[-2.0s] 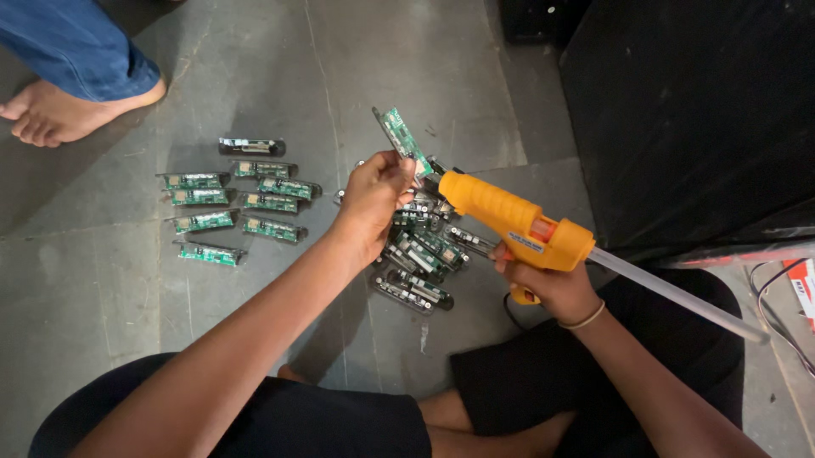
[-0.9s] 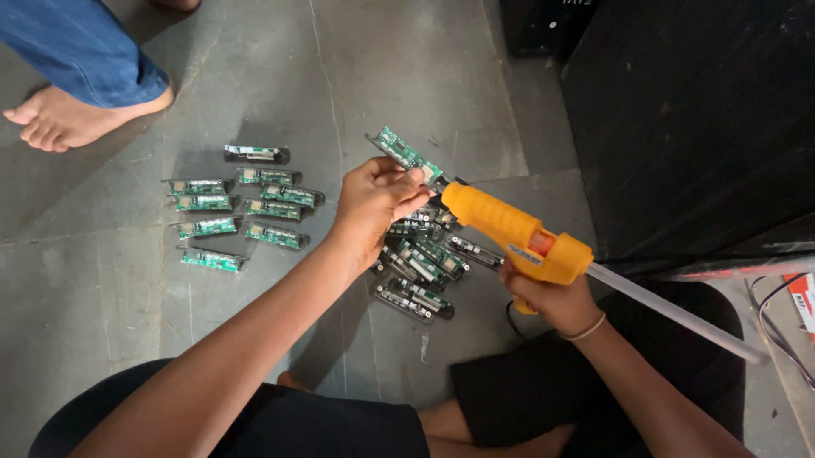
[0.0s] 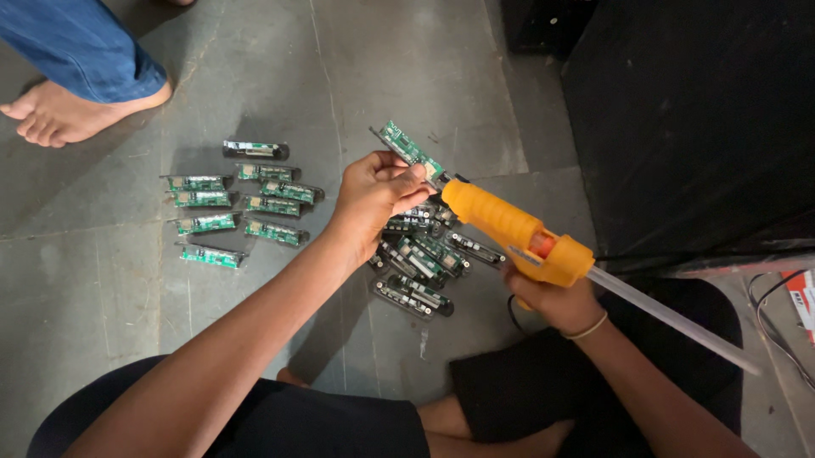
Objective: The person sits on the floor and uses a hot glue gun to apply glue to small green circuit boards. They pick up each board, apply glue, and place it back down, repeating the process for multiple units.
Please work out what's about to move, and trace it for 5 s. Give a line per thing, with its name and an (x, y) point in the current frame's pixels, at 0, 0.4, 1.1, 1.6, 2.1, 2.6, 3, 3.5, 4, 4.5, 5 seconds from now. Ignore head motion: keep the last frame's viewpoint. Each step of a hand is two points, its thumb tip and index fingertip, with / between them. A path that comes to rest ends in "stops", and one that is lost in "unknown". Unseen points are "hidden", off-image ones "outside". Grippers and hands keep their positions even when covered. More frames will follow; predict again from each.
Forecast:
yellow hot glue gun: (523, 238) (528, 236) (531, 233) (532, 226) (532, 227) (534, 224) (538, 221) (607, 186) (600, 187) (591, 186) (593, 189)
green circuit board with black panel: (410, 151) (411, 154) (412, 156) (409, 153) (409, 154) (410, 157) (412, 160) (413, 169) (343, 152) (261, 262) (275, 275)
left hand: (419, 166)/(412, 167) (419, 169)/(412, 168) (419, 173)/(415, 163) (415, 176)/(412, 161) (415, 175)/(412, 161) (414, 173)/(413, 162) (412, 172)/(417, 166) (406, 176)/(414, 165) (323, 164)/(336, 145) (244, 248)/(242, 245) (252, 262)/(268, 257)
right hand: (507, 278)/(510, 259) (508, 274)/(516, 254) (510, 272)/(514, 259) (517, 273)/(517, 262) (518, 269)/(519, 256) (522, 273)/(518, 255) (520, 261)/(515, 231) (575, 226)/(564, 208) (569, 223)/(564, 194) (562, 223)/(552, 201) (561, 223)/(553, 202)

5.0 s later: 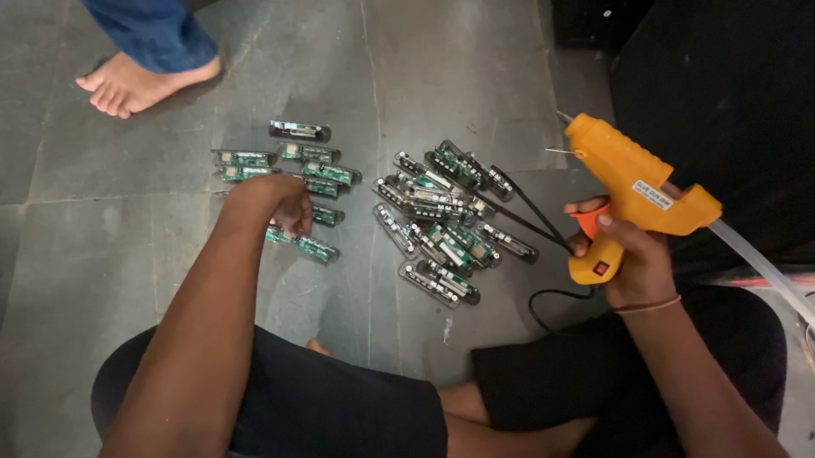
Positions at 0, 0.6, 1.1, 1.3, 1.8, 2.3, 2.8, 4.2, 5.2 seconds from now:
yellow hot glue gun: (639, 182) (633, 179) (631, 180) (632, 179) (631, 180) (630, 180) (630, 179) (629, 182) (567, 219)
green circuit board with black panel: (396, 198) (411, 192) (425, 186) (431, 183) (457, 176) (424, 210) (421, 199) (453, 184) (467, 173)
left hand: (288, 236)/(303, 233) (428, 206)/(434, 183) (411, 213)/(412, 206) (418, 207)/(422, 203) (447, 152)/(443, 168) (454, 189)/(445, 176) (447, 198)/(445, 177) (449, 163)/(450, 182) (454, 156)/(455, 170)
right hand: (601, 216)/(594, 194) (597, 216)/(591, 192) (595, 216)/(589, 194) (596, 215)/(595, 188) (595, 216)/(586, 197) (593, 215)/(584, 196) (594, 214)/(585, 194) (593, 219)/(592, 189) (550, 261)/(548, 240)

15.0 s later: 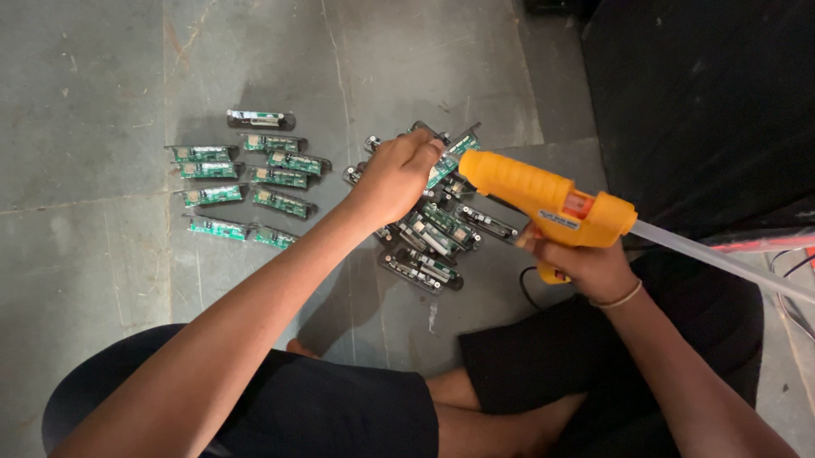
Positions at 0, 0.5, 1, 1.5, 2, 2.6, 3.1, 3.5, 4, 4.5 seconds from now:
right hand: (532, 249)/(530, 231) (531, 248)/(530, 228) (536, 245)/(535, 228) (540, 244)/(536, 226) (538, 247)/(536, 226) (538, 249)/(536, 228) (538, 247)/(537, 221) (543, 244)/(541, 217) stops

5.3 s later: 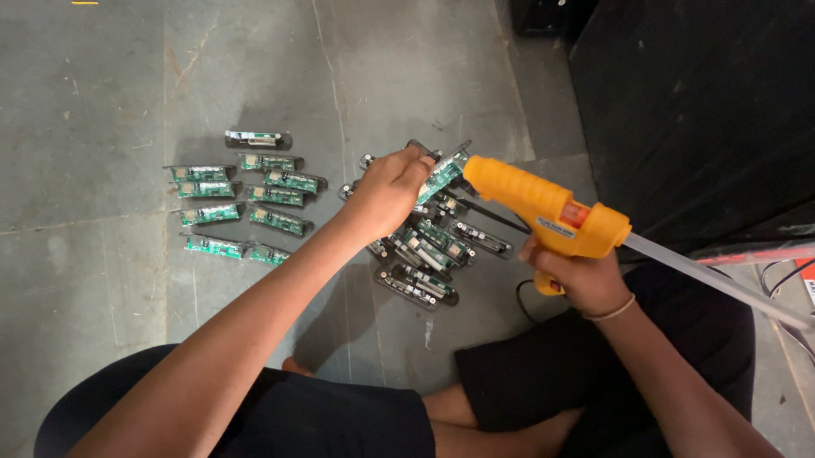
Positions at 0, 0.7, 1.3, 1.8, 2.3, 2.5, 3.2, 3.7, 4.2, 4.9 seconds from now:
yellow hot glue gun: (548, 210) (548, 206) (549, 205) (550, 205) (552, 204) (547, 207) (552, 204) (553, 203) (573, 191) (562, 197)
right hand: (535, 257)/(534, 233) (533, 252)/(534, 229) (535, 251)/(535, 230) (534, 252)/(535, 230) (534, 252)/(536, 231) (532, 255)/(534, 235) (535, 251)/(536, 230) (537, 250)/(540, 229) (556, 238)/(566, 196) (548, 249)/(549, 227)

